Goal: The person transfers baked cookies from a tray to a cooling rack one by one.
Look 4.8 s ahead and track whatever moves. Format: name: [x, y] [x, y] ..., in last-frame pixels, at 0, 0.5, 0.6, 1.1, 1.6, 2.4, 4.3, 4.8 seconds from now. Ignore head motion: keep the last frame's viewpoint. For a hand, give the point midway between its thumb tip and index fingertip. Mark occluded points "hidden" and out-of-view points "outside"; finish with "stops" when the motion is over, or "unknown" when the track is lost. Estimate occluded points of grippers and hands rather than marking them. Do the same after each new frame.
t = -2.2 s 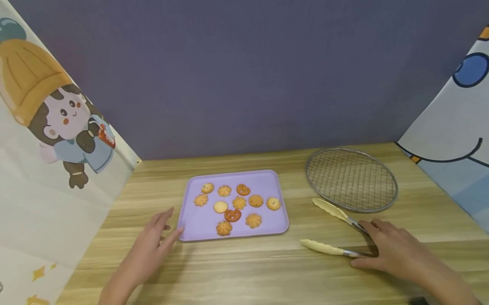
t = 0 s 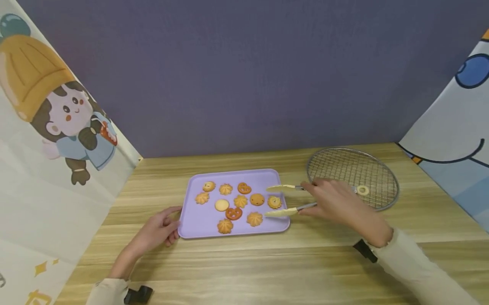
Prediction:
metal tongs with yellow tips: [307, 197] [306, 198] [306, 198] [306, 196] [311, 194] [334, 175] [349, 168] [343, 167]
round smiley-face cookie: [274, 202] [274, 202] [274, 202] [274, 200] [278, 197] [300, 173] [320, 160] [320, 163]
right hand: [305, 202] [306, 204] [305, 203] [307, 202] [310, 198] [331, 177] [350, 172] [342, 169]

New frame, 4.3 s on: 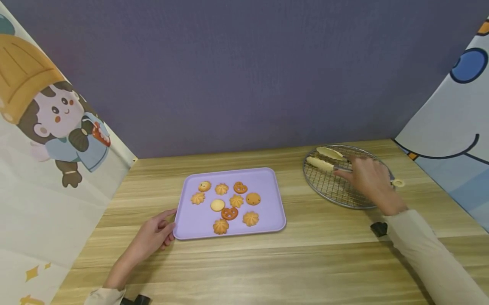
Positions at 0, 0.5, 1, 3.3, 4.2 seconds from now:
metal tongs with yellow tips: [345, 166] [339, 165] [324, 171] [287, 193] [289, 190]
right hand: [346, 170] [338, 167] [320, 172] [287, 200] [289, 197]

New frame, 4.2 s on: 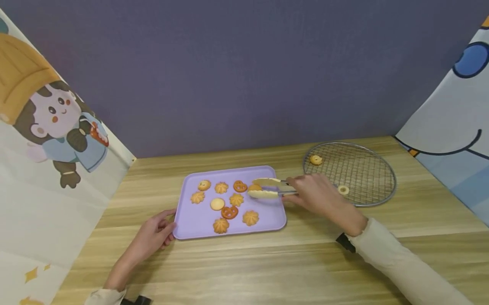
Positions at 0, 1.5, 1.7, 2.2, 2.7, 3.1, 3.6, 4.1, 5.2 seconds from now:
metal tongs with yellow tips: [289, 188] [331, 171] [341, 165] [356, 161] [363, 164] [364, 165] [362, 164] [352, 165] [313, 192]
round golden-brown cookie: [255, 188] [292, 164] [301, 155] [323, 149] [332, 154] [334, 155] stops
right hand: [289, 196] [329, 175] [337, 168] [357, 164] [364, 166] [368, 172] [367, 172] [356, 174] [306, 195]

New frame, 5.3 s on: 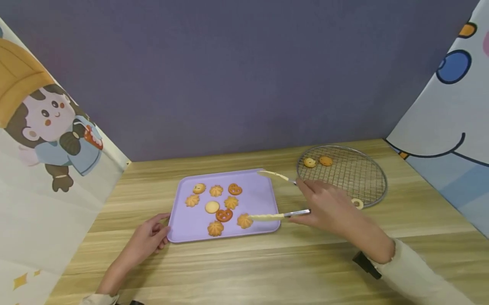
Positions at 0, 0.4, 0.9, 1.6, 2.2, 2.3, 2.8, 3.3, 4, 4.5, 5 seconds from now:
metal tongs with yellow tips: [301, 198] [289, 209] [287, 212] [284, 219] [286, 219] [287, 220] [301, 198] [319, 176] [350, 159] [363, 159] [368, 164]
flower-shaped swirl cookie: [244, 221] [244, 221] [244, 221] [245, 216] [245, 216] [246, 216] [259, 191] [277, 169] [312, 147] [331, 144] [341, 151]
right hand: [296, 201] [286, 213] [285, 217] [283, 224] [284, 222] [284, 222] [298, 200] [317, 179] [347, 163] [364, 164] [370, 167]

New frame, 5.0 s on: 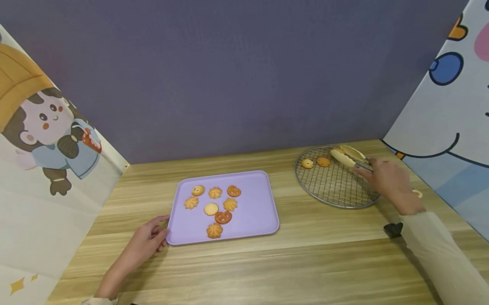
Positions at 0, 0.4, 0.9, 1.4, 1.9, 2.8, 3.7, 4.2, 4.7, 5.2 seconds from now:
metal tongs with yellow tips: [364, 164] [363, 167] [354, 164] [314, 180] [289, 206] [280, 215] [262, 205] [262, 205] [266, 205] [274, 208]
right hand: [367, 167] [365, 170] [353, 165] [307, 182] [284, 210] [274, 218] [256, 208] [256, 207] [260, 208] [269, 211]

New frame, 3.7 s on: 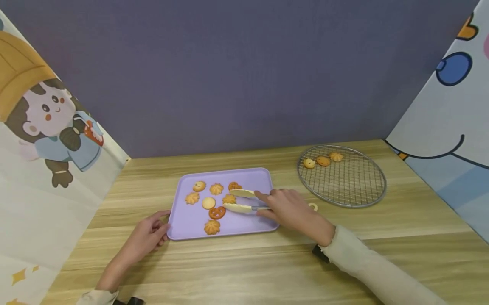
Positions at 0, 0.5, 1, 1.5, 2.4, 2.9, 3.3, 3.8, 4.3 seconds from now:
metal tongs with yellow tips: [264, 202] [263, 202] [267, 203] [275, 206] [321, 191] [352, 170] [366, 167] [381, 169] [387, 170]
flower-shaped swirl cookie: [229, 199] [228, 199] [230, 199] [236, 200] [278, 178] [309, 155] [326, 152] [343, 151] [351, 153]
right hand: [257, 205] [257, 205] [261, 205] [270, 209] [316, 194] [345, 173] [359, 168] [377, 168] [384, 170]

